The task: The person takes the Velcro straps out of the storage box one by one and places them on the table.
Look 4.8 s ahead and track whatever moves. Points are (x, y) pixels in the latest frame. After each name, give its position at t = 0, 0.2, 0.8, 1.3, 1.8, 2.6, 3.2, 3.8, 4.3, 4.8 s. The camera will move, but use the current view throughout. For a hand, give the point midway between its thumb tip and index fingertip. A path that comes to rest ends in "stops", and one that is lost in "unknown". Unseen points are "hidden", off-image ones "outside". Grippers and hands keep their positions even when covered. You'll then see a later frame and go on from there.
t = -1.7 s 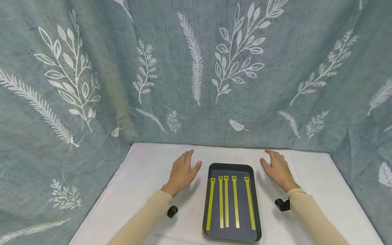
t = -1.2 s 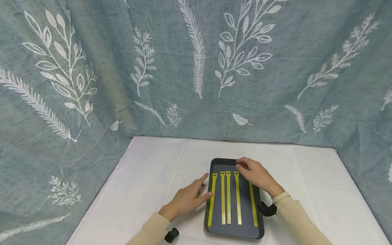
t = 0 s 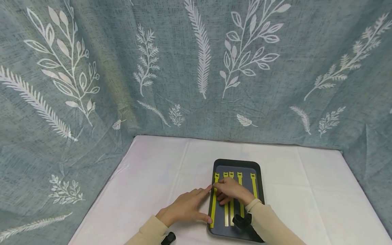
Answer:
yellow Velcro strap: (214, 200) (214, 200) (213, 200) (211, 200) (212, 198) (214, 195) (219, 184) (227, 169) (243, 158) (259, 154)
right hand: (205, 186) (205, 186) (203, 186) (204, 185) (203, 183) (207, 178) (213, 167) (221, 154) (236, 143) (252, 139)

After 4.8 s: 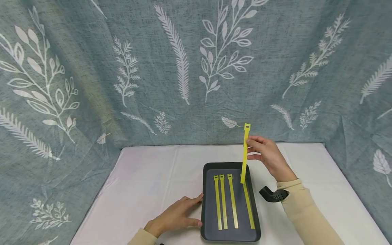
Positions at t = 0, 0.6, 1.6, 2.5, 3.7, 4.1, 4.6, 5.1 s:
yellow Velcro strap: (245, 153) (264, 157) (269, 179) (263, 187) stops
right hand: (237, 139) (253, 141) (257, 162) (253, 173) (253, 177) (254, 177) (254, 166) (243, 153)

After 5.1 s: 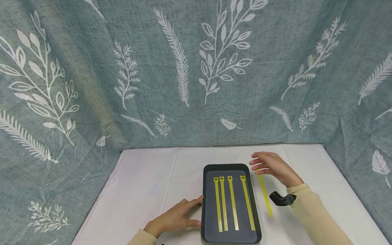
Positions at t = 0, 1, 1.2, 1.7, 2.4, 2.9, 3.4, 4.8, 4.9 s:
yellow Velcro strap: (218, 203) (218, 203) (218, 203) (218, 203) (218, 203) (217, 205) (211, 205) (205, 203) (205, 203)
right hand: (243, 154) (221, 162) (219, 165) (216, 171) (213, 179) (210, 182) (206, 183) (196, 188) (196, 187)

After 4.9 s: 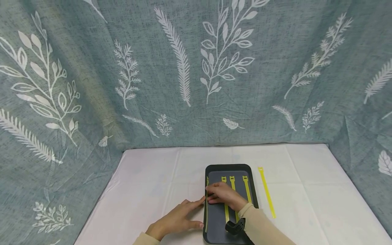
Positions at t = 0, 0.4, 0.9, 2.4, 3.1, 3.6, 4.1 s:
yellow Velcro strap: (207, 203) (206, 204) (206, 203) (208, 200) (211, 189) (218, 180) (231, 168)
right hand: (197, 187) (197, 187) (196, 187) (199, 181) (202, 168) (208, 159) (219, 148)

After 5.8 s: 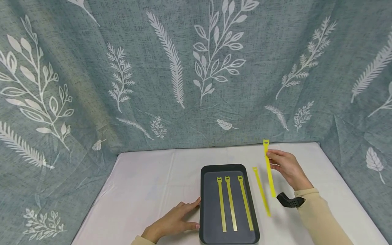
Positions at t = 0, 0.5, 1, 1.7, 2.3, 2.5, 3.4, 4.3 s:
yellow Velcro strap: (269, 169) (273, 176) (271, 183) (271, 189) stops
right hand: (256, 150) (260, 158) (258, 166) (256, 173) (258, 175) (258, 176) (261, 175) (253, 149)

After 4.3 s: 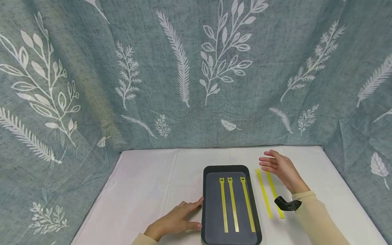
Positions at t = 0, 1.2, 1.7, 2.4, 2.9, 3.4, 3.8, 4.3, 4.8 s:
yellow Velcro strap: (224, 205) (224, 205) (224, 205) (224, 205) (221, 206) (219, 209) (213, 213) (207, 212) (206, 213)
right hand: (257, 150) (225, 163) (221, 169) (219, 177) (214, 179) (210, 184) (205, 190) (198, 195) (196, 196)

